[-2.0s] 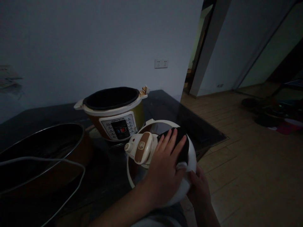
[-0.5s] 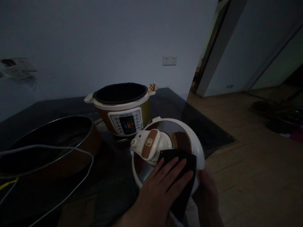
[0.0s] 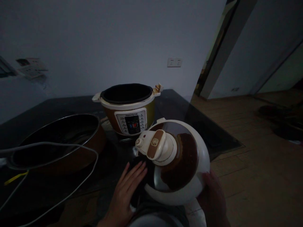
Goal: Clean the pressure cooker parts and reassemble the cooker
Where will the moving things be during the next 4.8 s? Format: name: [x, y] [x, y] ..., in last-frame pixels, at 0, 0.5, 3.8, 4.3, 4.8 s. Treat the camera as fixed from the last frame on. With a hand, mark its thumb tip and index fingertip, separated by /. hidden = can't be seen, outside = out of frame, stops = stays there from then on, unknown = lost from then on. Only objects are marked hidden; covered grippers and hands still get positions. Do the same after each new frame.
brown and white pressure cooker lid: [173, 162] [175, 161] [183, 128] [184, 126] [184, 123]
black cleaning cloth: [142, 178] [129, 167] [178, 147] [174, 149] [171, 151]
left hand: [140, 192]/[146, 170] [123, 176]/[133, 156] [179, 133]/[180, 135] unknown
right hand: [201, 171]/[193, 157] [197, 169]/[194, 160] [186, 140]/[178, 135] [186, 138]/[178, 134] [185, 136]/[178, 131]

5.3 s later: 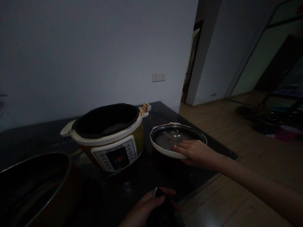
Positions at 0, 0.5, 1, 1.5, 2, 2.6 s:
black cleaning cloth: [165, 211] [149, 213] [127, 217] [135, 164] [142, 98] [102, 128]
right hand: [183, 159]/[173, 149] [183, 165]/[172, 150] [173, 184]/[162, 158] [133, 171]/[140, 153] [142, 101]/[140, 97] [103, 130]/[105, 135]

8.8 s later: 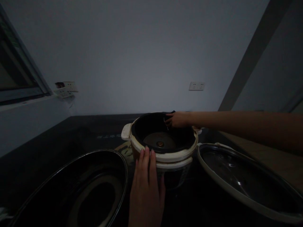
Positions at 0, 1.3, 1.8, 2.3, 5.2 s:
black cleaning cloth: [169, 121] [180, 142] [148, 139] [141, 138] [154, 123]
right hand: [174, 125]/[173, 129] [174, 149]/[177, 147] [137, 133]/[138, 141] [130, 134]/[131, 141] [155, 128]/[154, 131]

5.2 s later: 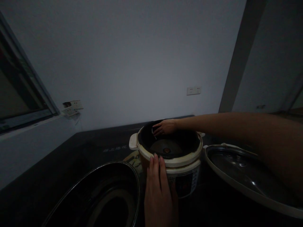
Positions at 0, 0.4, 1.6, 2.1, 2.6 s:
black cleaning cloth: [158, 131] [151, 138] hidden [153, 140] [154, 146]
right hand: [160, 135]/[159, 139] [154, 143]/[151, 151] unknown

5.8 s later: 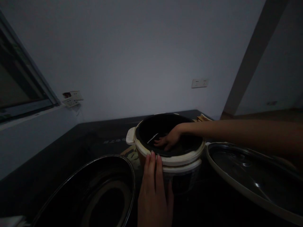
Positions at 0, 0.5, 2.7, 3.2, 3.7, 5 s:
black cleaning cloth: [159, 143] [158, 144] [162, 140] [164, 140] [172, 145] hidden
right hand: [167, 153]/[156, 150] [164, 154]/[155, 152] [167, 148]/[157, 141] [163, 144]/[159, 138] [166, 146]/[169, 144] unknown

